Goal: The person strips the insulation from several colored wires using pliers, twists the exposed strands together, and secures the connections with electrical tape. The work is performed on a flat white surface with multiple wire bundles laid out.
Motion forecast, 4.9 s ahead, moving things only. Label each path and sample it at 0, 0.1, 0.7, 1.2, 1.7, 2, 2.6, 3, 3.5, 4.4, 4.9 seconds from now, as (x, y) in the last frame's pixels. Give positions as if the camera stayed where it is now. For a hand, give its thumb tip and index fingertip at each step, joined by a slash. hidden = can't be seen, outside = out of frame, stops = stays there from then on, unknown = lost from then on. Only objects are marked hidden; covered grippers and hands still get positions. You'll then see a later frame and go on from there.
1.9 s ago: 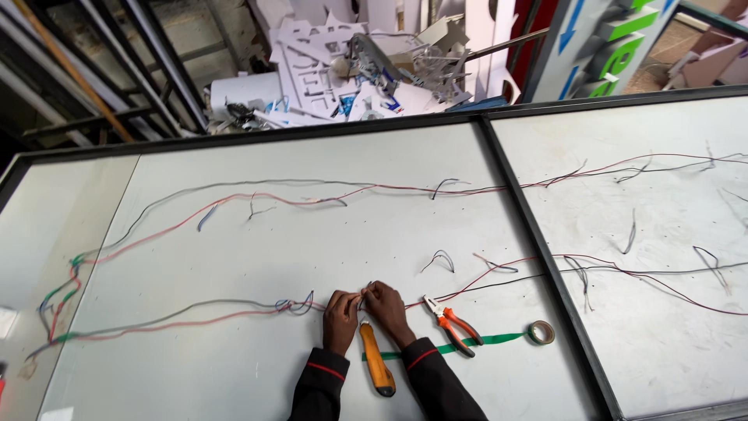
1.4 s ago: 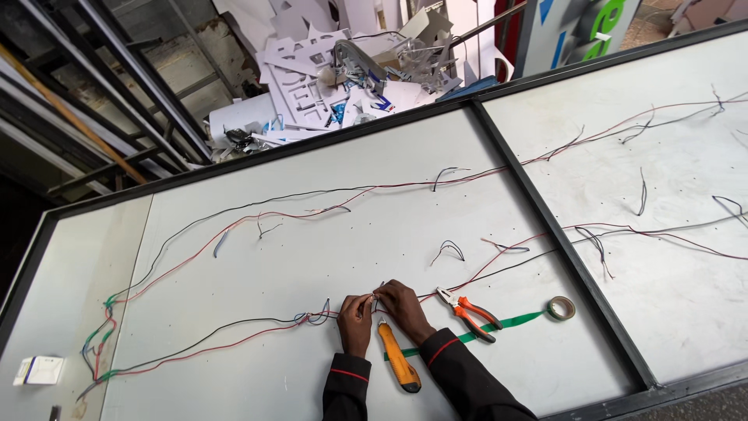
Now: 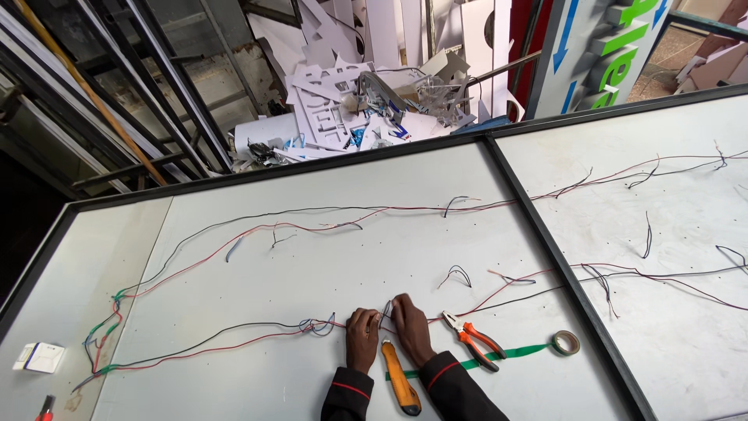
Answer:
orange-handled pliers: (469, 336) (469, 336) (469, 336) (469, 336) (469, 336) (469, 336) (469, 336) (469, 336) (469, 336) (474, 334) (531, 329)
long red wire: (430, 320) (431, 318) (429, 323) (434, 322) (433, 320) (463, 315) (430, 317) (426, 318) (428, 323) (435, 313) (453, 317)
left hand: (379, 312)/(383, 313) (380, 311)/(383, 313) (377, 313)/(381, 307) (380, 311)/(383, 311) (377, 311)/(383, 313) (377, 313)/(383, 311) (372, 325)/(384, 335) (377, 314)/(389, 329) (381, 316)/(386, 319) (426, 334)/(428, 330) (439, 311)/(434, 311)
right hand: (390, 299)/(390, 304) (383, 307)/(382, 306) (378, 310)/(378, 318) (379, 324)/(376, 321) (378, 310)/(376, 324) (374, 309)/(382, 323) (378, 329)/(373, 326) (379, 323)/(376, 316) (382, 326)/(383, 332) (470, 349)/(477, 345) (514, 334)/(514, 329)

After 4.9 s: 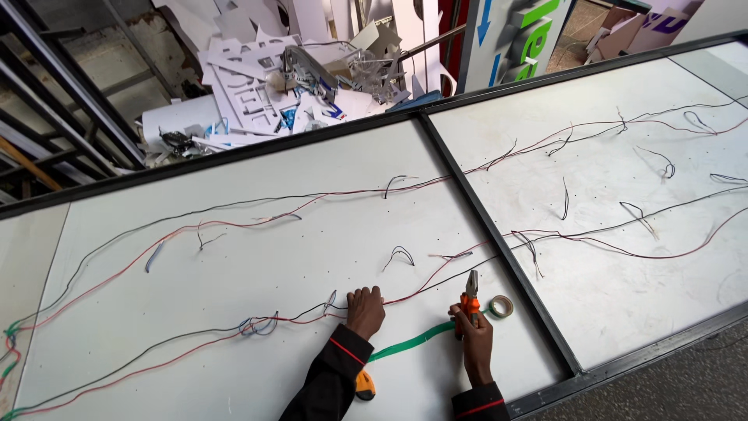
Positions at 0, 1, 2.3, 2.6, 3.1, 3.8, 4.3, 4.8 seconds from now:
orange-handled pliers: (470, 302) (465, 255) (408, 296) (409, 297) (426, 296) (410, 299) (410, 296) (397, 282)
long red wire: (399, 301) (419, 276) (447, 296) stops
long black wire: (432, 285) (408, 273) (420, 265) (418, 264) (412, 267) (418, 268) stops
left hand: (385, 296)/(381, 296) (388, 289)/(389, 294) (381, 278)/(381, 278) (383, 276)/(383, 275) (381, 276)/(382, 278) (387, 277)/(391, 276) (389, 278)/(388, 278) (387, 279)/(387, 281)
right hand: (455, 309)/(455, 303) (460, 247)/(454, 238) (408, 297)/(390, 304) (412, 304)/(392, 311) (406, 315)/(414, 298) (404, 313)/(411, 320) (398, 320)/(402, 336) (382, 299)/(397, 304)

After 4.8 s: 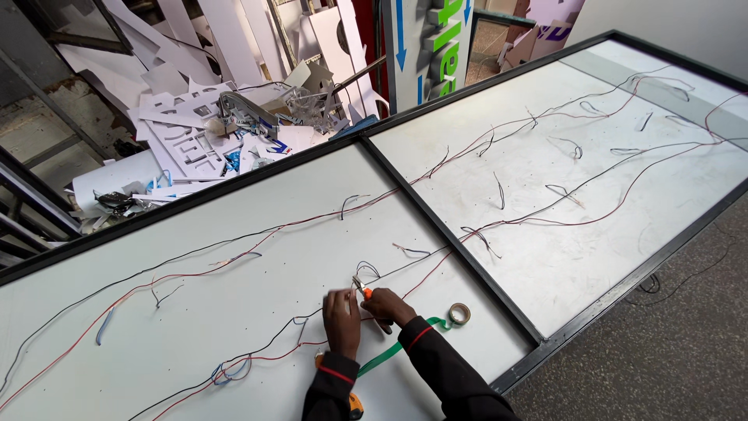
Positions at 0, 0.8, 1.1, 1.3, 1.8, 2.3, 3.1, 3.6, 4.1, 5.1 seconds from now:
orange-handled pliers: (366, 292) (361, 283) (362, 276) (368, 282) (386, 324) (368, 309) (367, 303) (365, 295) (385, 306) (427, 295)
long red wire: (409, 294) (409, 294) (409, 294) (409, 294) (362, 301) (371, 295) (371, 291) (365, 287) (377, 312) (376, 246)
long black wire: (386, 275) (376, 263) (376, 263) (386, 268) (373, 273) stops
left hand: (355, 290)/(356, 293) (317, 294)/(326, 273) (316, 289)/(328, 269) (318, 286)/(332, 270) (360, 310)/(361, 311) (358, 308)/(357, 312) (322, 309)/(336, 295) (320, 304)/(330, 291) (345, 298)/(352, 305) (340, 277)/(346, 275)
right hand: (355, 312)/(371, 314) (363, 289)/(372, 285) (361, 283)/(376, 280) (368, 286)/(381, 287) (383, 342)/(397, 345) (351, 321)/(377, 331) (366, 319)/(378, 314) (369, 294)/(377, 298) (378, 306)/(396, 311) (377, 271)/(373, 260)

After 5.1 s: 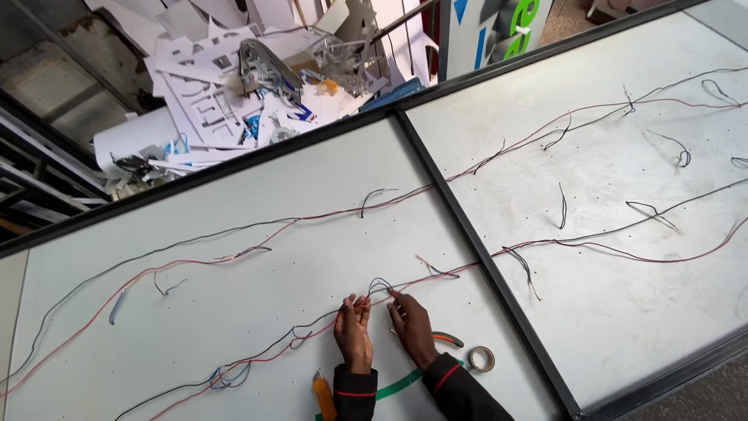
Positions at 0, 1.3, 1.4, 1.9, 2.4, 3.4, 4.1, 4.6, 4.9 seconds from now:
long red wire: (381, 301) (395, 313) (397, 311) (385, 308) (373, 297) (375, 309) (385, 305) (354, 324) (371, 319)
short blue and black wire leads: (380, 285) (391, 314) (388, 314) (385, 314) (380, 309) (379, 308) (382, 301) (365, 318) (366, 307)
left hand: (344, 301)/(354, 294) (367, 314)/(369, 304) (362, 310)/(366, 296) (383, 312)/(364, 296) (372, 304)/(364, 294) (357, 314)/(364, 306) (367, 308)/(368, 299) (359, 312)/(371, 304) (359, 313)/(373, 310)
right hand: (386, 304)/(384, 287) (377, 335)/(379, 342) (385, 340)/(369, 325) (373, 345)/(372, 345) (367, 338)/(373, 340) (377, 340)/(376, 341) (379, 334)/(376, 322) (375, 323)/(374, 322) (372, 319)/(375, 323)

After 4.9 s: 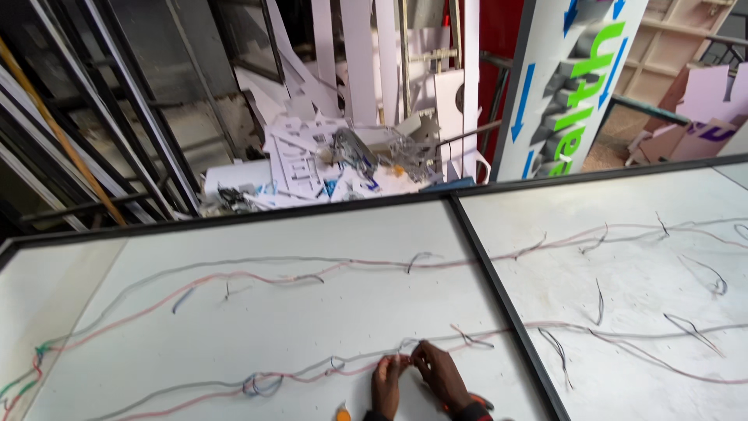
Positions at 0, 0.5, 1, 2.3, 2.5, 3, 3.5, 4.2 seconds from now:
left hand: (397, 351)/(409, 355) (401, 352)/(410, 353) (416, 357)/(416, 353) (402, 351)/(411, 353) (403, 351)/(413, 353) (401, 350)/(407, 353) (395, 366)/(392, 357) (412, 356)/(407, 358)
right hand: (409, 360)/(412, 365) (404, 355)/(404, 356) (397, 346)/(401, 349) (396, 349)/(399, 341) (401, 353)/(399, 341) (398, 367)/(397, 366) (396, 357)/(396, 362) (406, 358)/(403, 360)

